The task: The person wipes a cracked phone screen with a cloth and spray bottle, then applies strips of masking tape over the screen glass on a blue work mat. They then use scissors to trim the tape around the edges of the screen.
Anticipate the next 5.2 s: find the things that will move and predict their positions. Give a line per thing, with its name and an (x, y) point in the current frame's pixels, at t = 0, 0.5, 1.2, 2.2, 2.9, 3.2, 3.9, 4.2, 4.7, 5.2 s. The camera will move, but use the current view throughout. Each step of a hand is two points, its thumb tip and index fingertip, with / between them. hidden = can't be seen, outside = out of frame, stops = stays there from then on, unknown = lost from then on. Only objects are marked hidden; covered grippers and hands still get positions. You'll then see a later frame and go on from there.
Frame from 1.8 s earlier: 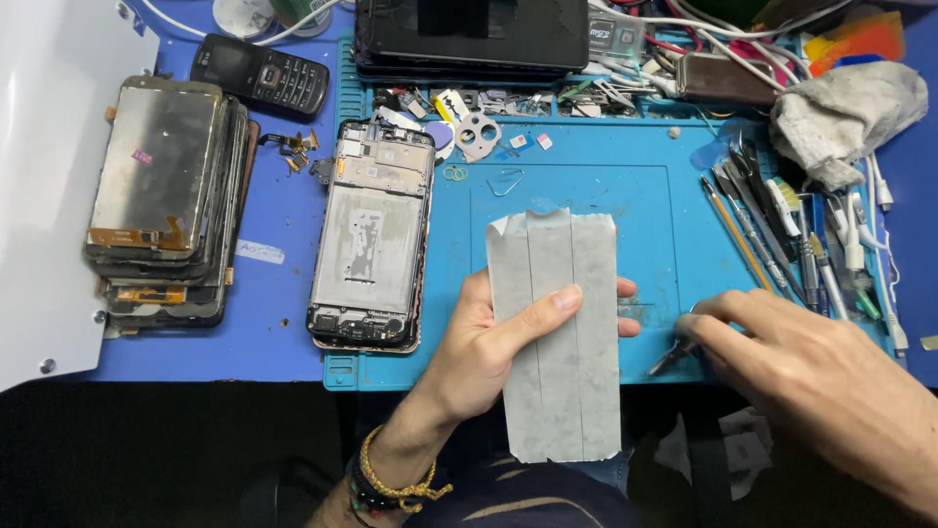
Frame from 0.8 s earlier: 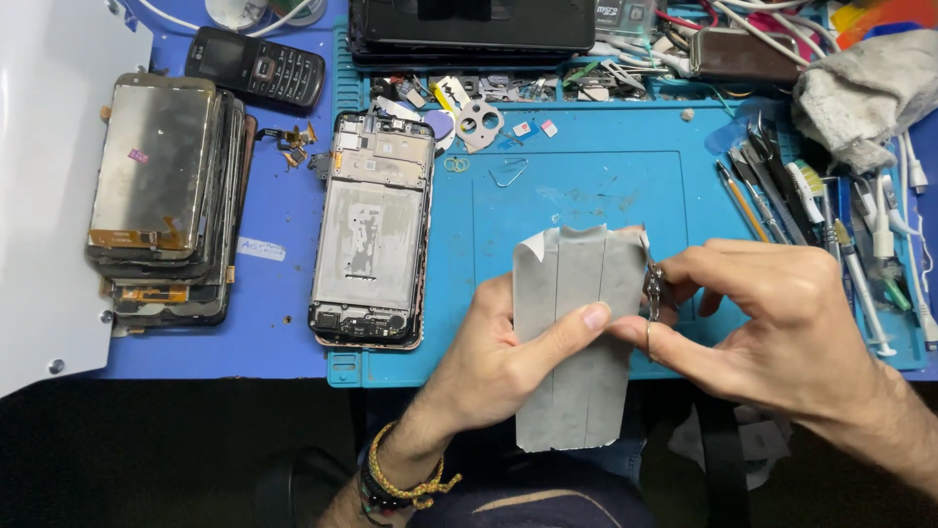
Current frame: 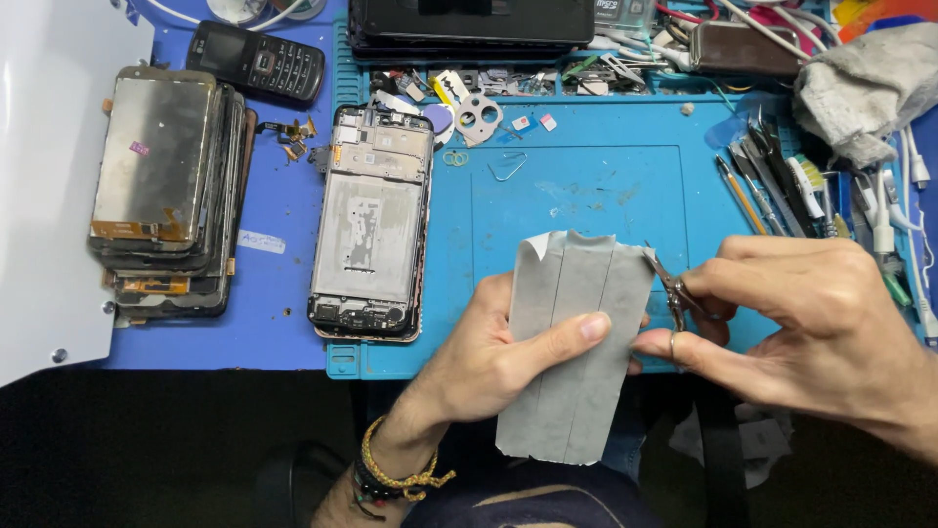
phone screen covered in masking tape: (570, 349) (571, 354) (571, 358) (576, 364) (579, 366) stops
small metal scissors: (674, 296) (695, 292) (735, 264) (695, 306) (711, 310) (722, 316) (696, 307) (699, 295) (712, 304) (693, 301)
left hand: (594, 326)/(623, 302) (601, 332)/(629, 307) (603, 335)/(631, 304) (611, 343)/(631, 305) (614, 345)/(632, 314) (613, 348)/(633, 319) (616, 349)/(637, 322) (614, 345)/(634, 324) (616, 346)/(637, 319) (619, 350)/(640, 321)
right hand: (663, 341)/(694, 307) (685, 342)/(701, 291) (727, 328)/(719, 235) (691, 361)/(680, 280) (721, 368)/(687, 280) (730, 378)/(701, 286) (706, 370)/(672, 286) (722, 355)/(684, 285) (722, 369)/(684, 285) (699, 367)/(668, 281)

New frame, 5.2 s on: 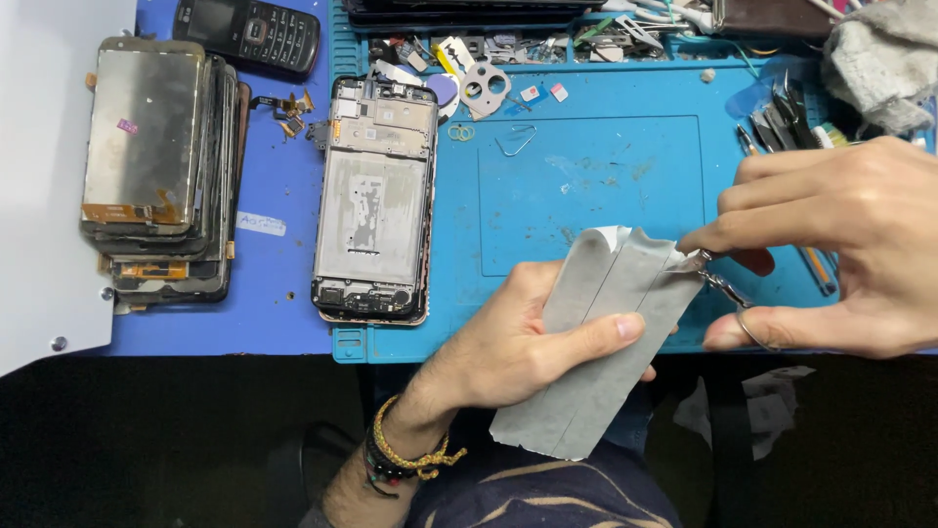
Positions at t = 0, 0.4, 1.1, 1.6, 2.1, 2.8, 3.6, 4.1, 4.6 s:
small metal scissors: (711, 273) (713, 268) (753, 265) (713, 280) (706, 263) (692, 269) (681, 259) (680, 261) (688, 269)
left hand: (632, 327)/(654, 295) (631, 324)/(652, 299) (630, 326)/(653, 300) (636, 339)/(655, 309) (628, 327)/(651, 299) (635, 335)/(653, 312) (635, 334)/(653, 312) (636, 336)/(655, 315) (639, 347)/(655, 329)
right hand: (715, 343)/(684, 251) (729, 334)/(698, 250) (776, 342)/(718, 258) (726, 351)/(689, 266) (739, 329)/(686, 256) (707, 336)/(672, 253) (717, 325)/(668, 254) (710, 332)/(672, 259) (724, 334)/(670, 260)

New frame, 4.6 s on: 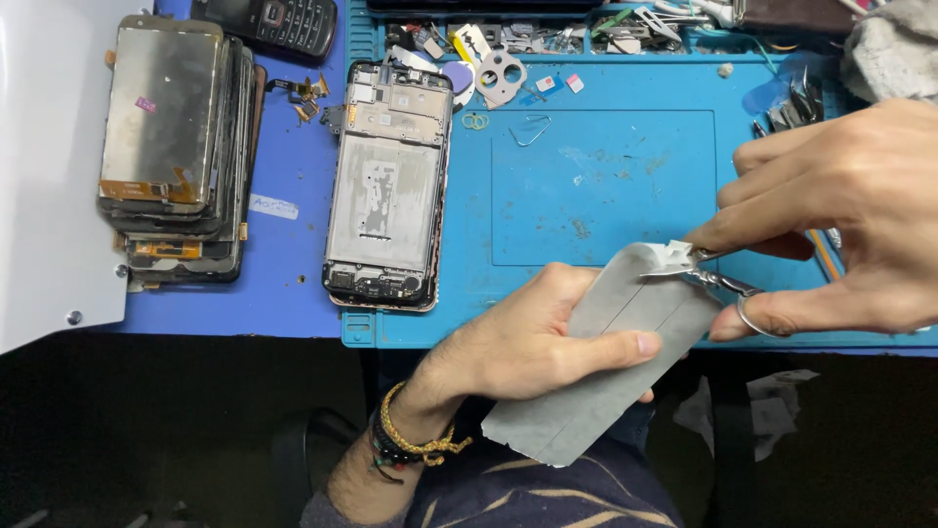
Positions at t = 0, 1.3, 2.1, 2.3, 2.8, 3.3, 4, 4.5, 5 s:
phone screen covered in masking tape: (602, 356) (596, 355) (597, 356) (597, 355) (598, 355) (597, 358) (597, 369) (620, 353) (624, 370)
small metal scissors: (702, 270) (683, 268) (689, 267) (689, 264) (689, 262) (682, 263) (694, 270) (748, 254) (737, 285)
crumpled scrap of masking tape: hidden hidden hidden hidden hidden (633, 238) (645, 249) (699, 235) (705, 261)
left hand: (651, 346)/(668, 329) (649, 345)/(661, 334) (649, 345)/(663, 335) (652, 346)/(665, 332) (651, 345)/(667, 328) (651, 346)/(665, 328) (657, 359)/(665, 336) (656, 342)/(678, 288) (664, 358)/(691, 310)
right hand: (738, 337)/(684, 261) (713, 337)/(670, 257) (719, 339)/(670, 255) (724, 337)/(668, 258) (723, 329)/(671, 254) (708, 332)/(658, 255) (711, 329)/(677, 256) (762, 323)/(728, 250) (750, 352)/(718, 276)

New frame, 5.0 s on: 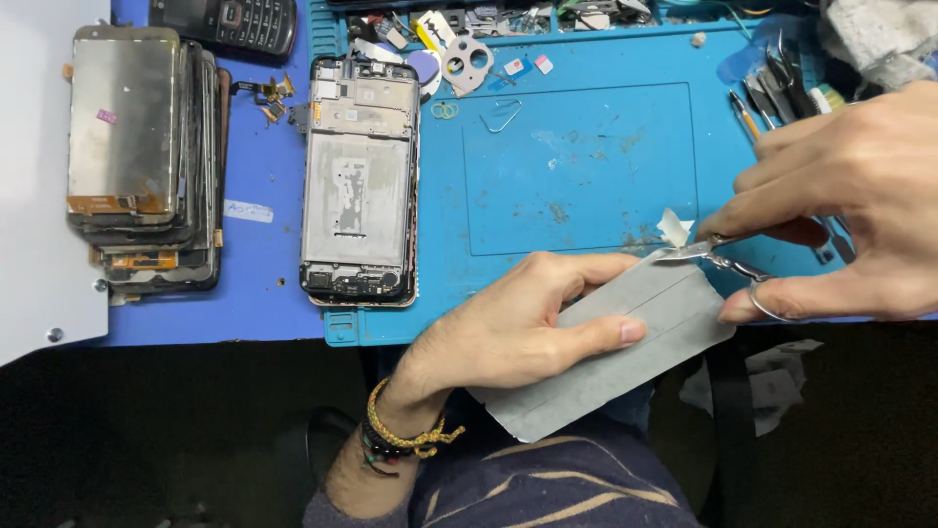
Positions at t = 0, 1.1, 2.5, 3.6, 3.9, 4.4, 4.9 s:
phone screen covered in masking tape: (604, 345) (609, 358) (604, 364) (599, 360) (602, 363) stops
small metal scissors: (720, 252) (729, 271) (717, 279) (722, 284) (721, 288) (753, 280) (729, 297)
crumpled scrap of masking tape: (674, 229) (675, 261) (667, 276) (615, 186) stops
left hand: (642, 331)/(670, 281) (648, 351)/(670, 312) (646, 352)/(660, 327) (650, 346)/(662, 317) (650, 353)/(655, 332) (652, 361)/(657, 337) (651, 363)/(663, 333)
right hand: (734, 320)/(701, 245) (773, 329)/(725, 266) (761, 330)/(718, 266) (752, 327)/(713, 261) (761, 341)/(724, 276) (789, 337)/(739, 264) (777, 346)/(735, 290)

